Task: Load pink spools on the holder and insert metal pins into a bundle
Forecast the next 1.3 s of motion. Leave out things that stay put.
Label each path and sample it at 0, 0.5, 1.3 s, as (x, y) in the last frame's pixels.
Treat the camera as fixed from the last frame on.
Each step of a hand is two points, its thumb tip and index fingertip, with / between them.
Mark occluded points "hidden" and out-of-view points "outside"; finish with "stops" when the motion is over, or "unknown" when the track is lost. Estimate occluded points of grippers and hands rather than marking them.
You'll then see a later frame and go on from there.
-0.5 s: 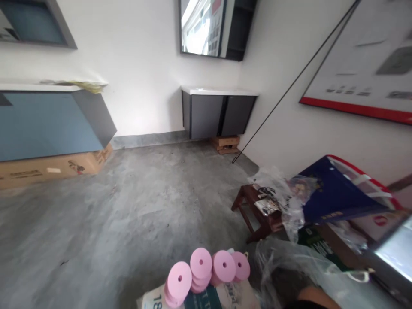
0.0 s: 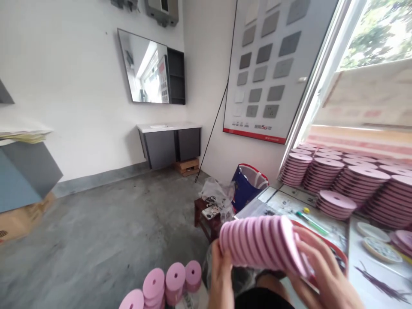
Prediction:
stack of pink spools: (261, 244) (353, 214) outside
left hand: (222, 252)/(217, 239) (320, 219)/(292, 205) outside/(373, 179)
right hand: (287, 268)/(283, 246) (390, 233)/(392, 211) outside

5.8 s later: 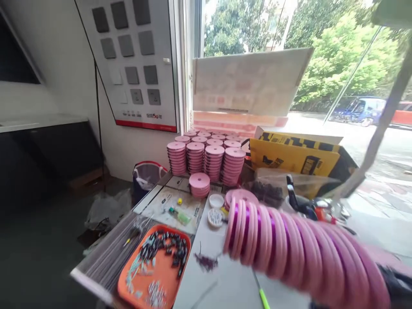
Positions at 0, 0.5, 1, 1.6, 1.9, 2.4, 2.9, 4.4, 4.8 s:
stack of pink spools: (299, 253) (299, 253) (299, 253) (287, 251) (285, 248) (286, 244) (287, 255) (296, 266) (296, 265)

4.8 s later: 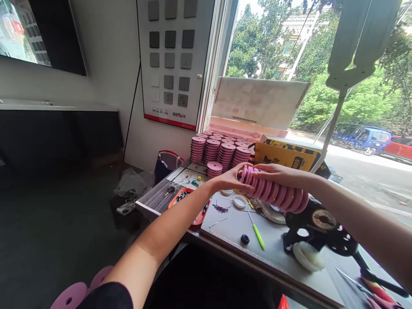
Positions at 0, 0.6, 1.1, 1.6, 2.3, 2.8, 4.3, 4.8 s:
left hand: (256, 192)/(256, 167) (260, 194)/(255, 167) (259, 192)/(262, 165) (259, 187)/(260, 168) (274, 194)/(271, 168) (281, 195)/(272, 167) (281, 192)/(279, 167) (282, 181)/(277, 181)
right hand: (252, 173)/(248, 175) (252, 174)/(255, 179) (257, 169)/(254, 173) (260, 184)/(260, 170) (277, 171)/(274, 181) unknown

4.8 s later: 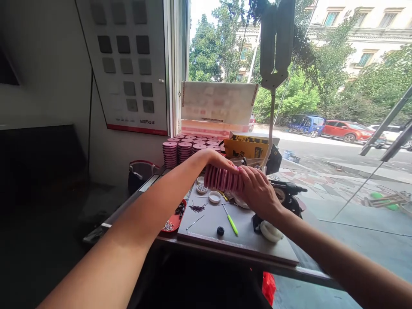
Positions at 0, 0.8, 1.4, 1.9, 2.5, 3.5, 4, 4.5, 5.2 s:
left hand: (240, 175)/(239, 175) (242, 187)/(235, 165) (242, 186)/(236, 164) (249, 185)/(242, 164) (247, 185)/(242, 164) (252, 184)/(243, 164) (253, 182)/(242, 164) (224, 136)/(225, 143) (227, 244)/(227, 236)
right hand: (237, 188)/(237, 169) (241, 168)/(235, 169) (243, 172)/(236, 161) (261, 152)/(250, 148) (253, 180)/(243, 170) (256, 179)/(251, 163) (252, 174)/(244, 166) (218, 177)/(215, 160) (206, 184)/(214, 171)

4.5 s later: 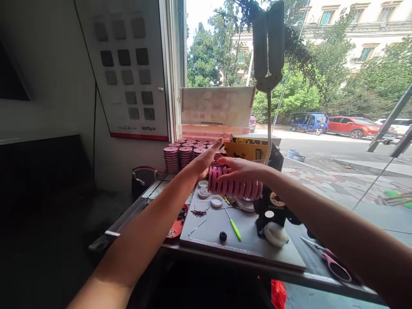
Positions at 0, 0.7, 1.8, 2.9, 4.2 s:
small black round knob: (223, 237) hidden (205, 179) (205, 176) hidden
left hand: (222, 141)/(223, 147) (230, 250)/(229, 242) (203, 167)/(206, 169) (220, 180)/(216, 168) (252, 193)/(249, 169)
right hand: (218, 182)/(215, 164) (206, 189)/(214, 176) (206, 191)/(213, 176) (249, 168)/(245, 166) (253, 176)/(245, 177)

